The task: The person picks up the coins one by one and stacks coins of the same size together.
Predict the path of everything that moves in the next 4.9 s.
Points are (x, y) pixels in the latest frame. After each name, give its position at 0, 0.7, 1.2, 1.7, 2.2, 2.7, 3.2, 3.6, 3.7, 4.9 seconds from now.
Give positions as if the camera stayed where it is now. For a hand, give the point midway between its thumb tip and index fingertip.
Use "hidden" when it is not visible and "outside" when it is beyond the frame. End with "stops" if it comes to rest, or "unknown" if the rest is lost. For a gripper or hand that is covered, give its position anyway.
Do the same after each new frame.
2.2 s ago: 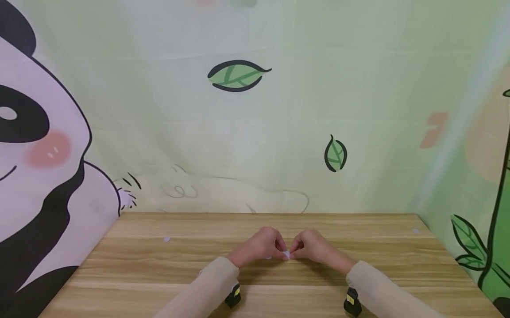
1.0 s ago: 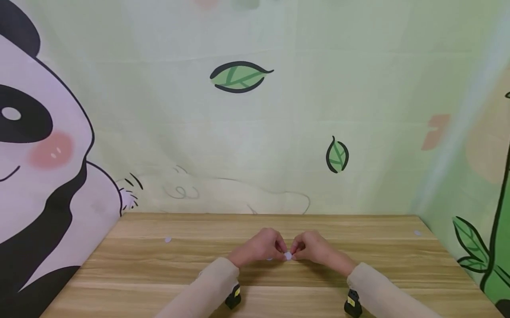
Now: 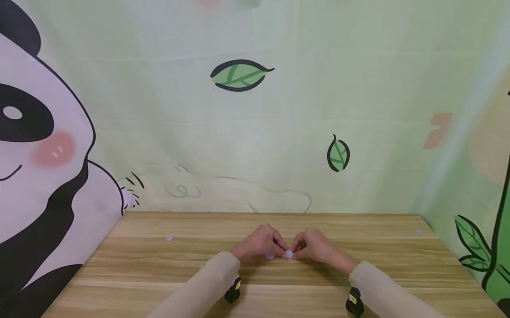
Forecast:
right hand: (287, 247) (287, 246) (289, 241) (316, 216) (327, 212) (337, 210) (353, 211) (366, 213) (369, 214) unknown

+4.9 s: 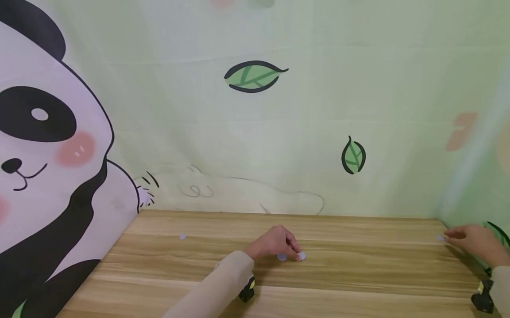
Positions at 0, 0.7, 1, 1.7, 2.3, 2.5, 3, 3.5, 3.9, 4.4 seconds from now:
small silver coin: (441, 238) (438, 238) (438, 238) (438, 238) (439, 238) (438, 238) (433, 234) (421, 229) (416, 229) (414, 228)

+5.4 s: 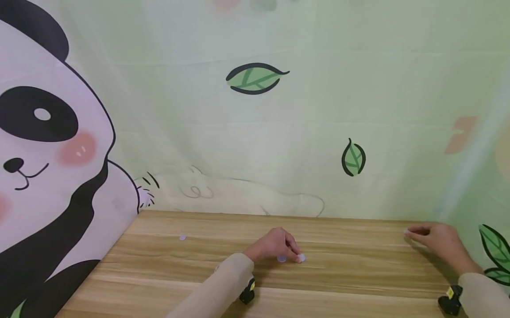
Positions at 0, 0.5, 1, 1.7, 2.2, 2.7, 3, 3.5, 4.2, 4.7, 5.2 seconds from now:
small silver coin: (406, 231) (398, 231) (388, 230) (378, 232) (370, 234) (359, 240) (351, 243) (346, 244) (333, 247) (325, 253) (322, 260)
right hand: (392, 226) (385, 226) (375, 225) (365, 227) (358, 229) (347, 233) (341, 236) (335, 237) (324, 240) (316, 245) (314, 252)

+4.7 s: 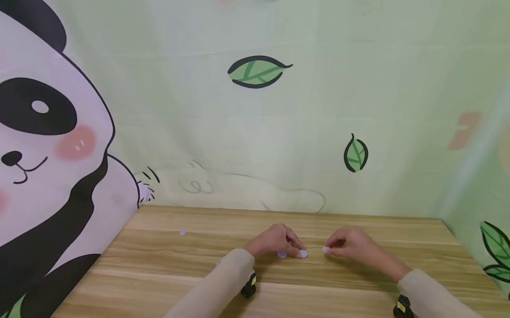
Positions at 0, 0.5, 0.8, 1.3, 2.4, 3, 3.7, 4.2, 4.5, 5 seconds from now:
left hand: (296, 245) (297, 246) (296, 246) (297, 246) (297, 246) (297, 246) (288, 226) (248, 211) (232, 210) (218, 211)

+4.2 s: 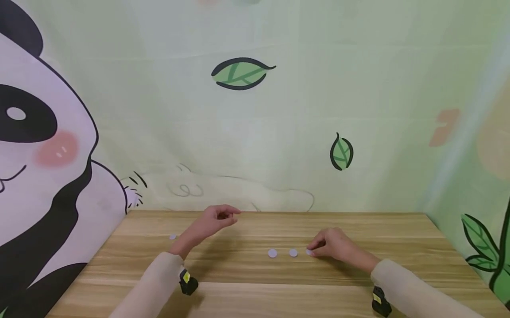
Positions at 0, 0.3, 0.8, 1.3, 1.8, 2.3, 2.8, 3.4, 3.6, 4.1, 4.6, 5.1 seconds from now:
small silver coin: (172, 237) (172, 237) (172, 237) (172, 237) (172, 237) (172, 237) (172, 237) (173, 236) (172, 236) (173, 237) (174, 237) (180, 230)
left hand: (238, 213) (221, 213) (207, 213) (195, 215) (188, 215) (183, 220) (178, 229) (178, 231) (179, 231) (178, 232) (179, 232) (185, 225)

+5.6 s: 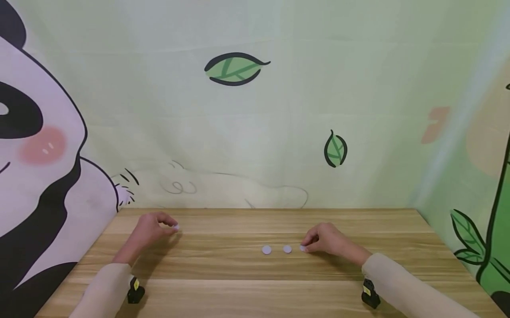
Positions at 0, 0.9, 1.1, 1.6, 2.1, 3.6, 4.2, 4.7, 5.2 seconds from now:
small silver coin: (177, 227) (183, 228) (186, 227) (195, 224) (202, 222) (218, 224) (230, 225) (233, 227) (235, 229)
left hand: (181, 222) (186, 221) (189, 220) (198, 218) (204, 216) (220, 219) (230, 220) (234, 223) (235, 224)

